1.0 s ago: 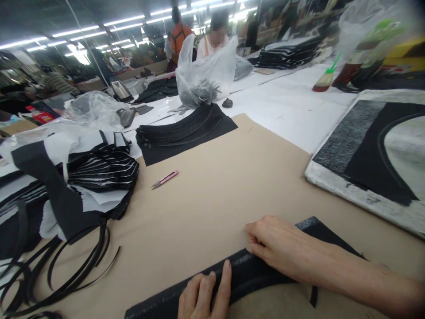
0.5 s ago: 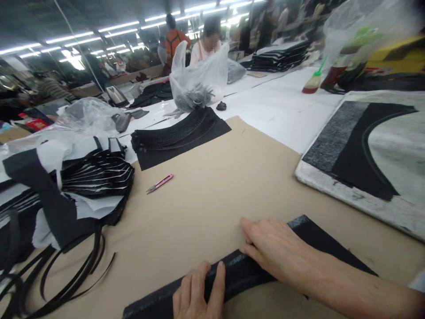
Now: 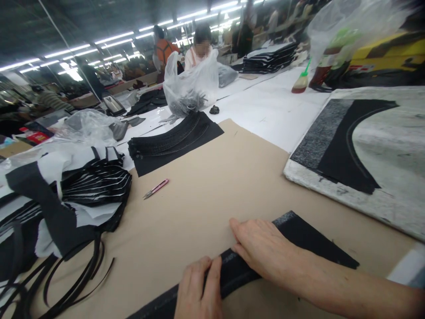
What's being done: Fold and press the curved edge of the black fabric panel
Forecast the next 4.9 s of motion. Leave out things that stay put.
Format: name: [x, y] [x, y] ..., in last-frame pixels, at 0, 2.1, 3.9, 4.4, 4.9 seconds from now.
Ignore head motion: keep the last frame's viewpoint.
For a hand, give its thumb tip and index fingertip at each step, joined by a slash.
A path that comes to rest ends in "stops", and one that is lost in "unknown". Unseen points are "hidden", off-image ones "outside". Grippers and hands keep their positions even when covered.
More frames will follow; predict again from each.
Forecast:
curved black fabric panel: [234, 269] [261, 253] stops
left hand: [212, 277]/[223, 257] [251, 252]/[257, 236] [260, 254]/[268, 235] [259, 253]/[268, 236] [258, 253]/[262, 232]
right hand: [240, 242]/[237, 239] [272, 223]/[277, 226] [275, 217]/[281, 226] [278, 219]/[281, 226] [278, 223]/[278, 220]

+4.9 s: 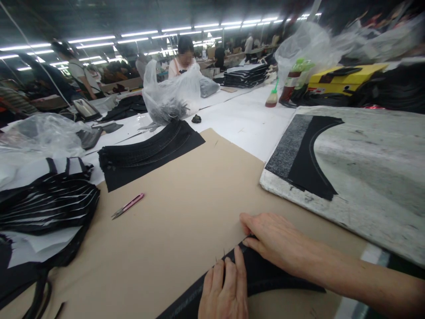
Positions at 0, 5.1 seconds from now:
curved black fabric panel: [232, 276] outside
left hand: [231, 276]/[236, 251] outside
right hand: [251, 239]/[251, 237] outside

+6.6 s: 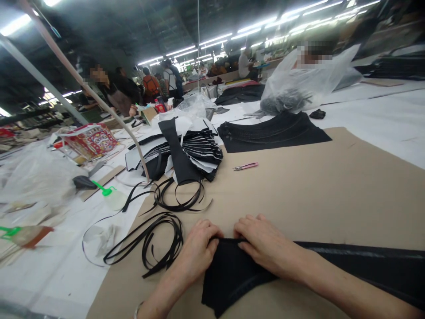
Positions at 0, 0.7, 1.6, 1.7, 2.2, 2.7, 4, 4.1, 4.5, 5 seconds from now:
curved black fabric panel: [315, 260] [313, 258] [316, 258] [317, 259] [320, 256] [319, 255] [321, 256] [322, 257] stops
left hand: [215, 240]/[224, 242] [212, 239]/[220, 245] [218, 250]/[224, 245] [218, 251]/[225, 244] [214, 245]/[224, 239] [216, 236]/[225, 237] [224, 249]/[227, 244] [224, 250]/[227, 243] [216, 252]/[229, 240] [215, 255]/[231, 240]
right hand: [244, 243]/[240, 244] [245, 241]/[237, 250] [248, 249]/[238, 251] [248, 251]/[239, 252] [244, 243]/[241, 249] [244, 240]/[237, 243] [243, 248]/[236, 249] [243, 249]/[237, 249] [243, 249]/[237, 247] [247, 249]/[243, 248]

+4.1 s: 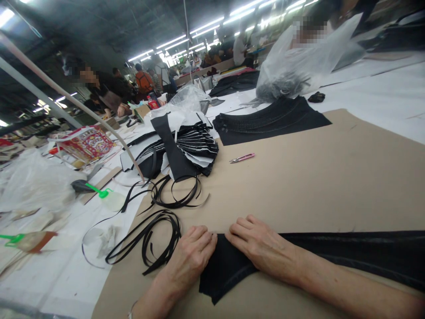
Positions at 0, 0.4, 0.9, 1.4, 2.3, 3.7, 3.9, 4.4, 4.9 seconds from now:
curved black fabric panel: [315, 246] [316, 248] [319, 247] [325, 247] [333, 250] [353, 249] [357, 249] [358, 250] [364, 249]
left hand: [216, 245]/[220, 238] [208, 248]/[221, 235] [207, 251]/[223, 235] [213, 251]/[227, 236] [218, 250]/[235, 237] [235, 247]/[265, 236] [239, 244]/[267, 237] [298, 252]/[313, 237] [307, 252]/[327, 236]
right hand: [236, 243]/[230, 244] [236, 243]/[230, 242] [240, 242]/[236, 242] [252, 242]/[247, 242] [273, 243]/[264, 240] [316, 244]/[309, 245] [318, 244]/[309, 243] [327, 244]/[327, 247] [360, 247]/[357, 248]

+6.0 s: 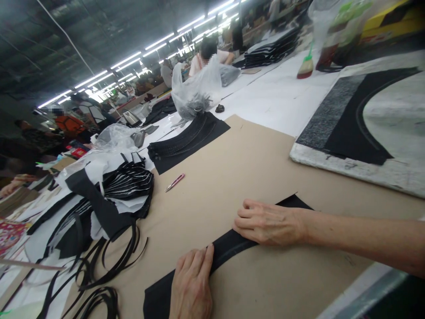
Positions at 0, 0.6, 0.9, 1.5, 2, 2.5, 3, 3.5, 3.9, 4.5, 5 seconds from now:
curved black fabric panel: [229, 244] [240, 241] [243, 239] [248, 235] [253, 232] [264, 228] [271, 226] [277, 224] stops
left hand: [198, 269]/[212, 245] [232, 250]/[242, 228] [234, 247]/[245, 224] [240, 244]/[254, 224] [247, 237]/[264, 215] [263, 228]/[277, 209] [272, 226]/[283, 211] [277, 221]/[294, 201] [280, 221]/[296, 200] stops
right hand: [245, 233]/[245, 233] [253, 229]/[261, 230] [264, 224]/[270, 225] [276, 218]/[281, 219] [287, 213]/[290, 214] [299, 207]/[299, 209] [310, 202]/[306, 204] [318, 199]/[313, 201] [326, 196]/[318, 198] [340, 185]/[316, 187] [336, 184]/[310, 184]

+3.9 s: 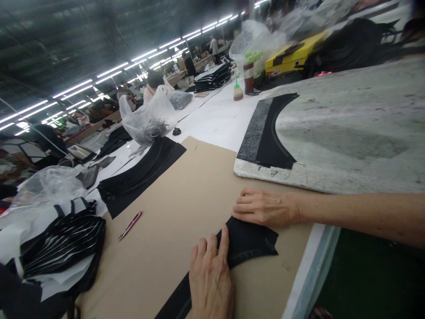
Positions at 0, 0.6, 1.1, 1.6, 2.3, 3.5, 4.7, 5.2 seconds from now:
curved black fabric panel: [210, 261] [210, 260] [208, 262] [204, 267] [198, 274] [183, 317] outside outside
left hand: [215, 254]/[225, 226] [215, 255]/[223, 226] [215, 256]/[222, 228] [211, 260]/[215, 234] [216, 276]/[223, 247] outside/[222, 289] outside/[229, 293] [226, 317]/[220, 282]
right hand: [243, 218]/[241, 220] [249, 205]/[237, 210] [247, 205]/[232, 208] [239, 214]/[227, 215] [226, 221]/[231, 224] [223, 255]/[224, 254] [223, 266]/[228, 264] [223, 267]/[230, 271]

